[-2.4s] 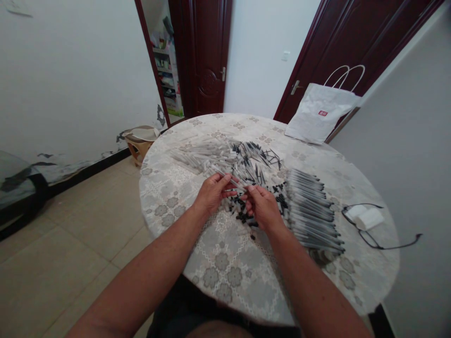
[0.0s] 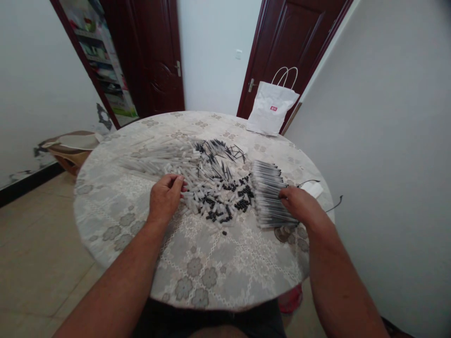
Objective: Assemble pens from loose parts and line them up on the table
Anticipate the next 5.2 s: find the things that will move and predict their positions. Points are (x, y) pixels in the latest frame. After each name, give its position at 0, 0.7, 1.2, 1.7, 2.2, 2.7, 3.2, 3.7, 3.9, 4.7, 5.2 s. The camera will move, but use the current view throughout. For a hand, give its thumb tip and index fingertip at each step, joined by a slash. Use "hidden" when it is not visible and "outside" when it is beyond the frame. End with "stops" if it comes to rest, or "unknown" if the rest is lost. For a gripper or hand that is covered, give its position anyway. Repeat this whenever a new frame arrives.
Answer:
translucent pen barrel: hidden hidden hidden hidden hidden hidden (175, 182) (168, 171) (167, 177) (170, 178) (188, 186)
black ink refill: hidden hidden hidden (224, 187) (196, 186) (188, 188) (213, 178) (211, 178) (212, 179) (207, 181) hidden
left hand: (183, 178)/(185, 181) (183, 187)/(187, 184) (166, 195)/(175, 187) (179, 199)/(187, 197) (185, 197)/(192, 194) (193, 196)/(196, 186) (184, 182)/(187, 175) (170, 176)/(167, 171) (172, 176)/(169, 175) (176, 178)/(176, 176) (192, 188)/(192, 185)
right hand: (284, 199)/(280, 200) (226, 182)/(230, 181) (234, 188)/(235, 188) (223, 188)/(222, 188) (206, 190)/(204, 190) (201, 192)/(198, 192) (222, 182)/(219, 179) (226, 181)/(223, 179) (225, 181)/(222, 179) (224, 182)/(221, 180) (208, 190)/(206, 188)

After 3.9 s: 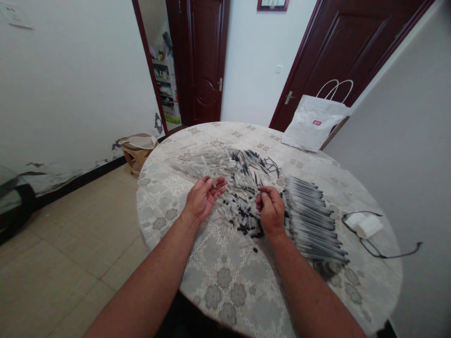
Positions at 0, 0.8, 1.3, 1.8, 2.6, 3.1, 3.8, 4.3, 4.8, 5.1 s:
translucent pen barrel: (210, 181) (212, 183) (227, 192) (225, 190) (212, 181) (212, 183) (213, 184) (214, 185) (226, 191) (228, 192)
left hand: (214, 181)/(212, 179) (218, 183)/(217, 182) (231, 195)/(231, 192) (222, 189)/(224, 188) (210, 182)/(210, 181) (209, 181)/(209, 181) (213, 181)/(212, 182) (214, 181)/(212, 183) (228, 188)/(226, 187) (230, 191)/(228, 189)
right hand: (263, 194)/(259, 191) (262, 194)/(258, 192) (246, 200)/(243, 197) (250, 195)/(249, 195) (248, 201)/(248, 201) (249, 201)/(248, 200) (255, 204)/(255, 200) (254, 209)/(250, 210) (244, 199)/(242, 199) (242, 199)/(238, 196)

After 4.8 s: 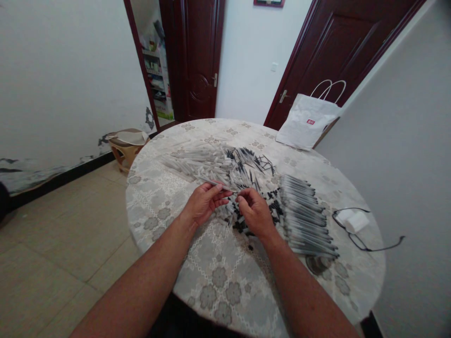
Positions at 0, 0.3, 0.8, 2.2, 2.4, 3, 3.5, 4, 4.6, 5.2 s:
left hand: (223, 187)/(222, 186) (226, 189)/(224, 187) (228, 191)/(227, 187) (229, 192)/(230, 191) (231, 195)/(232, 193) (231, 196)/(232, 194) stops
right hand: (240, 198)/(237, 198) (238, 198)/(234, 195) (239, 196)/(237, 192) (239, 197)/(238, 194) (243, 194)/(238, 205) (244, 195)/(239, 207) (244, 196)/(240, 205) (245, 195)/(240, 208) (242, 198)/(239, 207) (240, 200)/(238, 202)

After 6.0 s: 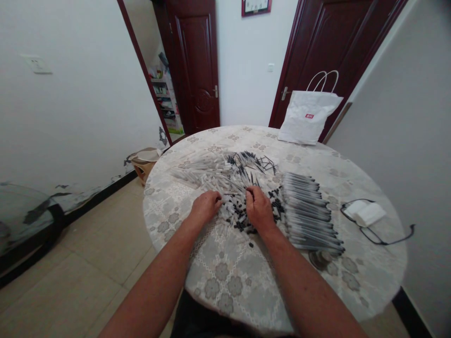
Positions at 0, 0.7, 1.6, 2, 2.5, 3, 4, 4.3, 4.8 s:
translucent pen barrel: (243, 189) (242, 190) (234, 192) (230, 196) (226, 197) (216, 202) (258, 205) (303, 213) (304, 217)
left hand: (221, 202)/(221, 201) (203, 206)/(212, 201) (210, 200)/(213, 197) (209, 200)/(211, 197) (209, 200)/(212, 197) (202, 196)/(204, 194) (218, 208)/(218, 203) (219, 214)/(223, 207) (221, 215)/(225, 211)
right hand: (249, 193)/(245, 191) (249, 193)/(245, 190) (248, 196)/(243, 194) (244, 197)/(241, 196) (241, 199)/(239, 197) (226, 212)/(220, 206) (269, 209)/(266, 209) (316, 217)/(311, 216) (320, 220)/(311, 219)

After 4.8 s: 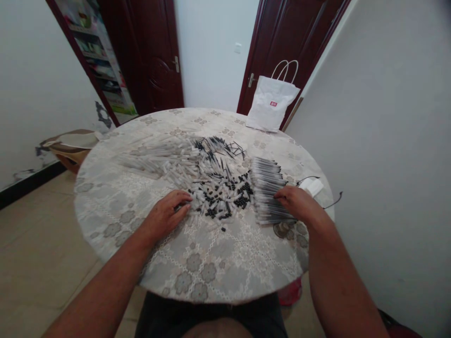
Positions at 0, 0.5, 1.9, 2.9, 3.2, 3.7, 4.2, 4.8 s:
translucent pen barrel: hidden hidden hidden hidden hidden (205, 180) (191, 178) (185, 168)
black ink refill: hidden hidden (210, 192) (217, 172) (219, 168) (213, 172) (212, 173) (207, 176)
left hand: (189, 207)/(193, 203) (190, 210)/(194, 203) (187, 207)/(192, 201) (184, 186)/(187, 185) (188, 187)/(190, 186) (207, 184)/(208, 182) (193, 181)/(195, 178) (182, 164)/(183, 169)
right hand: (281, 199)/(274, 199) (231, 189)/(228, 189) (213, 193)/(216, 193) (217, 181)/(218, 181) (222, 182)/(218, 176) (216, 180)/(214, 178) (214, 182)/(211, 182) (217, 184)/(213, 182)

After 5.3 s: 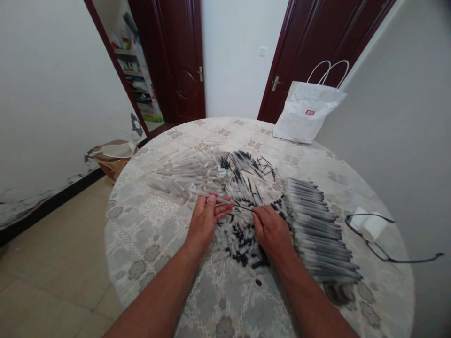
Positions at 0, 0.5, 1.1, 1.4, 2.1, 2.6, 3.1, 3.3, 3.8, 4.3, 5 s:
translucent pen barrel: (218, 199) (226, 204) (234, 209) (229, 208) (221, 206) (226, 208) (228, 209) stops
left hand: (215, 196)/(216, 198) (224, 201)/(223, 201) (231, 207)/(230, 205) (227, 204)/(226, 203) (218, 200)/(218, 202) (223, 203)/(222, 204) (230, 209)/(225, 205) (232, 210)/(226, 206) (235, 213)/(228, 209) (235, 213)/(230, 211) (236, 214)/(231, 213)
right hand: (255, 215)/(251, 211) (253, 221)/(242, 210) (251, 223)/(244, 213) (250, 225)/(243, 215) (247, 238)/(244, 235) (246, 233)/(245, 232) (253, 219)/(249, 213) stops

